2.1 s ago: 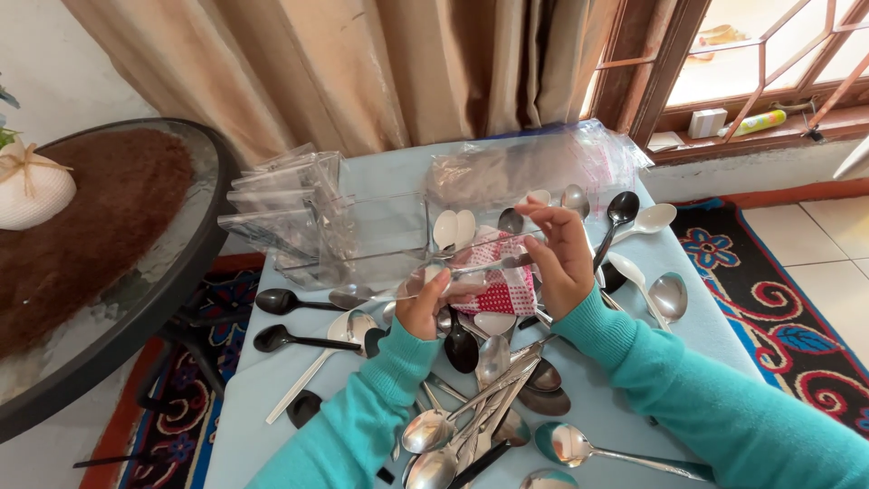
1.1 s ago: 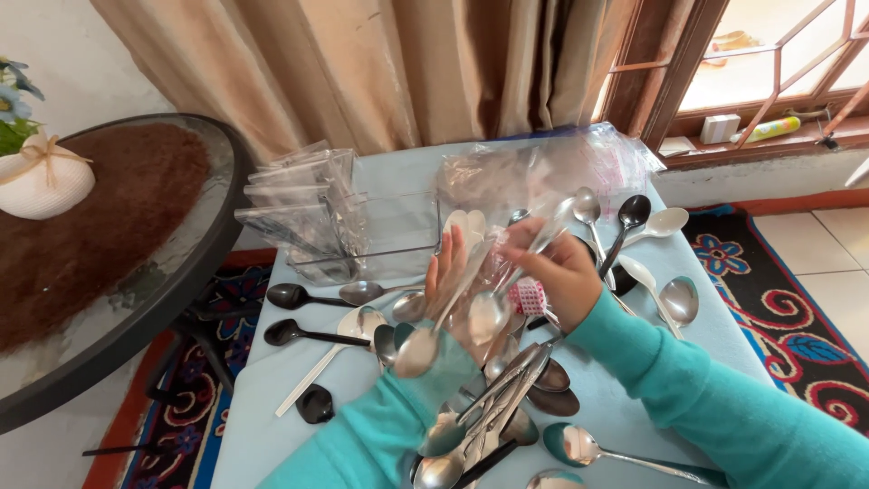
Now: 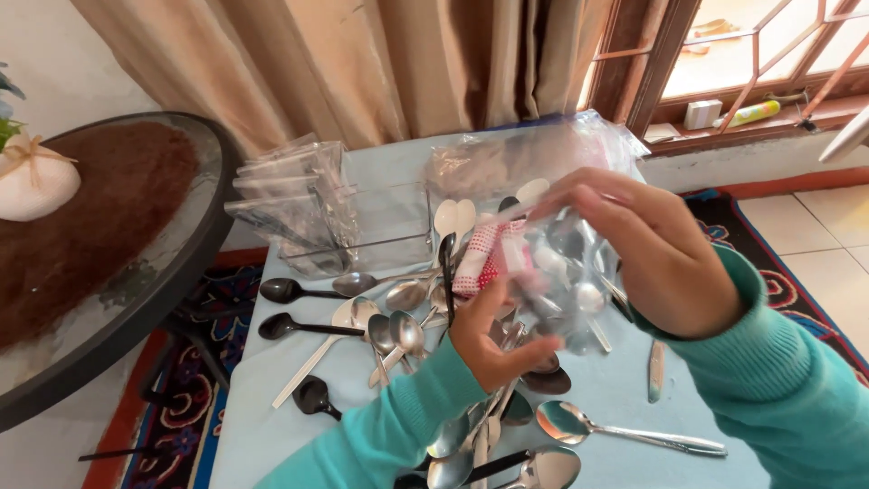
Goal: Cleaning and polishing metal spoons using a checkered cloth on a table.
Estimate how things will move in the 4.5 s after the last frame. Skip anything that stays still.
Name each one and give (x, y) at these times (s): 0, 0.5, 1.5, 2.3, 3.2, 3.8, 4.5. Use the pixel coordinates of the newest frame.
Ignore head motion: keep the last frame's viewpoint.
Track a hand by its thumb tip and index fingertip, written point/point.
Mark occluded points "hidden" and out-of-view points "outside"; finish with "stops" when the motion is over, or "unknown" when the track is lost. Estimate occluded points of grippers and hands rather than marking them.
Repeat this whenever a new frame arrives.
clear plastic bag with two metal spoons: (559, 272) (527, 294) (513, 312) (512, 318) (515, 323) (516, 320) (500, 323)
left hand: (556, 341)/(540, 280) (530, 294)/(506, 302) (486, 269)/(483, 253) (490, 276)/(488, 248) (486, 277)/(463, 240) (465, 278)/(455, 225) (311, 246)/(308, 226)
right hand: (584, 191)/(537, 221) (522, 296)/(525, 261) (549, 284)/(562, 256) (557, 277)/(555, 233) (561, 272)/(560, 266) (551, 292)/(549, 292) (536, 298)/(539, 299)

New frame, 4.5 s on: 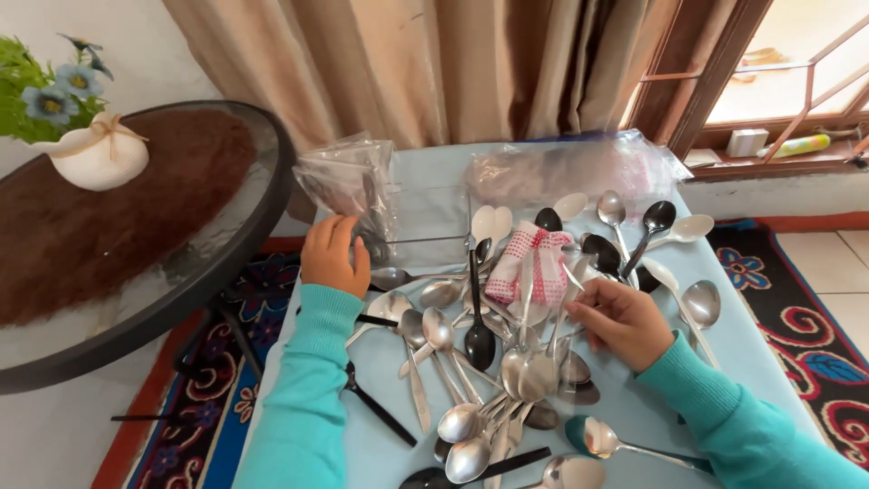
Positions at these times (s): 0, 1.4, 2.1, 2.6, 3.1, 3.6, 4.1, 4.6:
clear plastic bag with two metal spoons: (535, 330) (360, 227) (350, 222) (340, 224) (339, 224) stops
left hand: (358, 238)/(356, 219) (343, 221)/(324, 213) (334, 219)/(327, 230) (355, 222)/(322, 200) (336, 222)/(297, 196) (328, 225)/(266, 210) (407, 258)/(423, 233) (405, 255)/(415, 229)
right hand: (574, 309)/(576, 309) (381, 218)/(389, 219) (382, 238)/(384, 229) (367, 253)/(374, 201) (376, 242)/(394, 215) (377, 247)/(395, 230) (411, 263)/(418, 259) (406, 265)/(414, 256)

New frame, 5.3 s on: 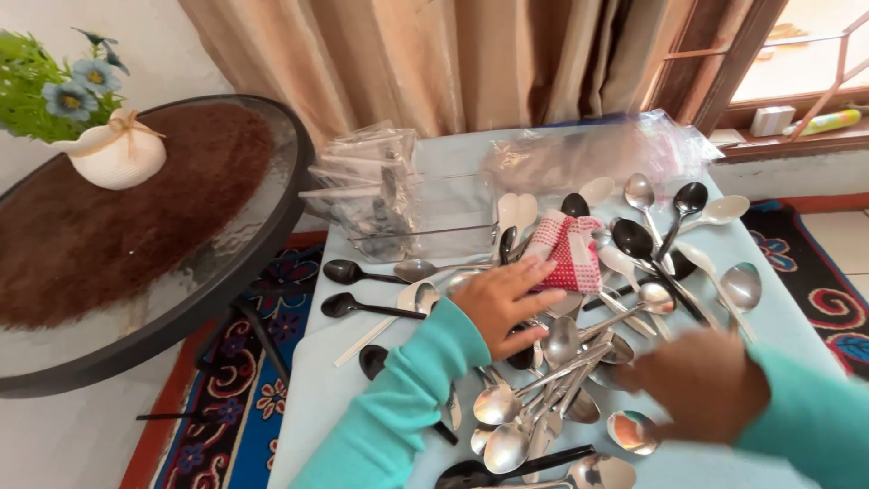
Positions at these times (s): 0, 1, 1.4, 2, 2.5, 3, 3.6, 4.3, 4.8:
red and white checkered cloth: (565, 253) (565, 246) (597, 250) (618, 241) (574, 267) (579, 260) (580, 269) (586, 262) (588, 261)
metal spoon: (534, 383) (534, 383) (548, 368) (569, 346) (531, 317) (555, 302) (562, 323) (566, 347) (560, 330)
left hand: (545, 332)/(563, 292) (548, 332)/(549, 285) (608, 406)/(628, 350) (589, 365)/(594, 359) (533, 294)/(544, 261) (568, 329)/(590, 275) (557, 313)/(585, 303) (580, 313)/(597, 322) (578, 328)/(592, 314)
right hand: (637, 438)/(642, 392) (552, 304)/(549, 255) (622, 248)/(626, 237) (665, 229)/(642, 242) (576, 283)/(579, 276) (585, 294)/(592, 261) (611, 253)/(597, 227) (618, 243)/(608, 222) (621, 241)/(610, 219)

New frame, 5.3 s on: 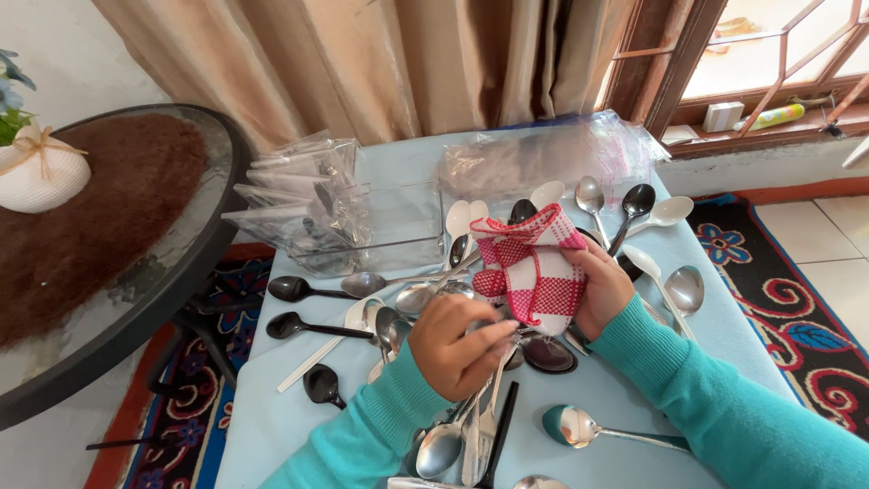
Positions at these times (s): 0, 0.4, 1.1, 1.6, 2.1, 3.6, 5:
red and white checkered cloth: (532, 272) (533, 270) (533, 270) (533, 270) (534, 266) (576, 231) (518, 295)
metal spoon: (482, 323) (424, 308) (477, 277) (494, 292) (500, 297) (467, 270) (428, 247)
left hand: (504, 340)/(512, 324) (425, 297)/(449, 287) (463, 308)/(472, 290) (495, 325)/(506, 303) (497, 331)/(512, 312) (476, 327)/(475, 264) (422, 286)/(415, 260)
right hand: (565, 253)/(555, 229) (566, 248)/(556, 228) (565, 246)/(556, 227) (559, 246)/(547, 229) (563, 235)/(545, 228) (616, 216)/(596, 204) (542, 272)/(540, 242)

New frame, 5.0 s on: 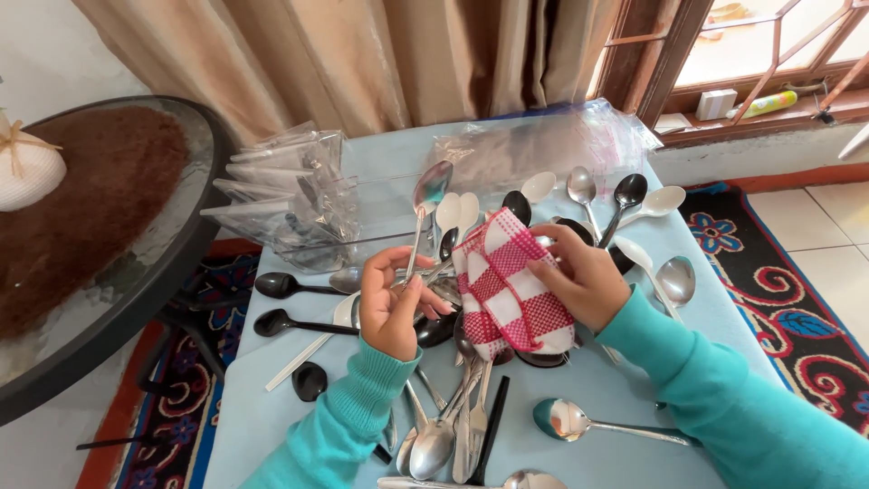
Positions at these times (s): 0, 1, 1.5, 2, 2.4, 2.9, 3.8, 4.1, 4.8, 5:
red and white checkered cloth: (508, 285) (513, 285) (513, 285) (513, 285) (513, 285) (515, 295) (542, 244) (521, 254) (566, 243) (598, 231)
metal spoon: (417, 238) (420, 238) (423, 242) (471, 256) (498, 275) (464, 262) (496, 286) (508, 293) (490, 284) (479, 276)
metal spoon: (672, 307) (666, 319) (616, 263) (597, 283) (518, 316) (470, 278) (501, 294) (513, 300) (501, 304) (493, 295)
left hand: (411, 277)/(404, 251) (416, 278)/(414, 256) (419, 278)/(419, 254) (452, 295)/(472, 282) (480, 315)/(505, 293) (463, 299)/(469, 270) (482, 322)/(488, 270) (493, 333)/(505, 301) (477, 315)/(491, 294) (467, 307)/(480, 288)
right hand: (533, 262)/(531, 231) (644, 271)/(674, 254) (656, 196)/(666, 211) (664, 228)/(678, 232) (582, 248)/(580, 246) (527, 296)/(527, 251) (568, 259)/(561, 245) (529, 278)/(540, 254) (583, 243)/(565, 274) (585, 249)/(564, 267)

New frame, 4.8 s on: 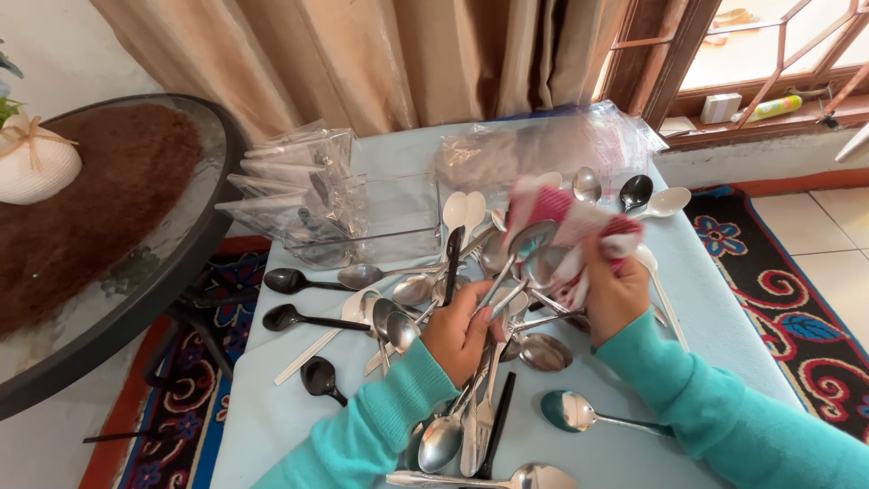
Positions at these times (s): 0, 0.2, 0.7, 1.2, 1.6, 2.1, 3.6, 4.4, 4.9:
red and white checkered cloth: (573, 242) (605, 230) (501, 259) (542, 252) (544, 272) (558, 271) (545, 269) (545, 263) (611, 212)
metal spoon: (498, 281) (487, 274) (472, 310) (516, 304) (514, 303) (517, 298) (506, 301) (510, 302) (504, 282)
metal spoon: (511, 297) (504, 290) (478, 321) (522, 310) (520, 310) (523, 306) (515, 310) (518, 309) (519, 294)
left hand: (485, 311)/(499, 291) (475, 304)/(488, 285) (482, 317)/(497, 298) (498, 330)/(511, 301) (495, 327)/(506, 305) (497, 331)/(510, 306) (493, 325)/(507, 299) (492, 326)/(505, 299) (485, 318)/(495, 296)
right hand: (589, 241)/(571, 271) (591, 246)/(571, 265) (497, 349)/(480, 282) (544, 285)/(566, 219) (559, 277)/(552, 260) (563, 259)/(558, 269) (534, 281)/(548, 237) (565, 269)/(557, 243) (634, 223)/(628, 211)

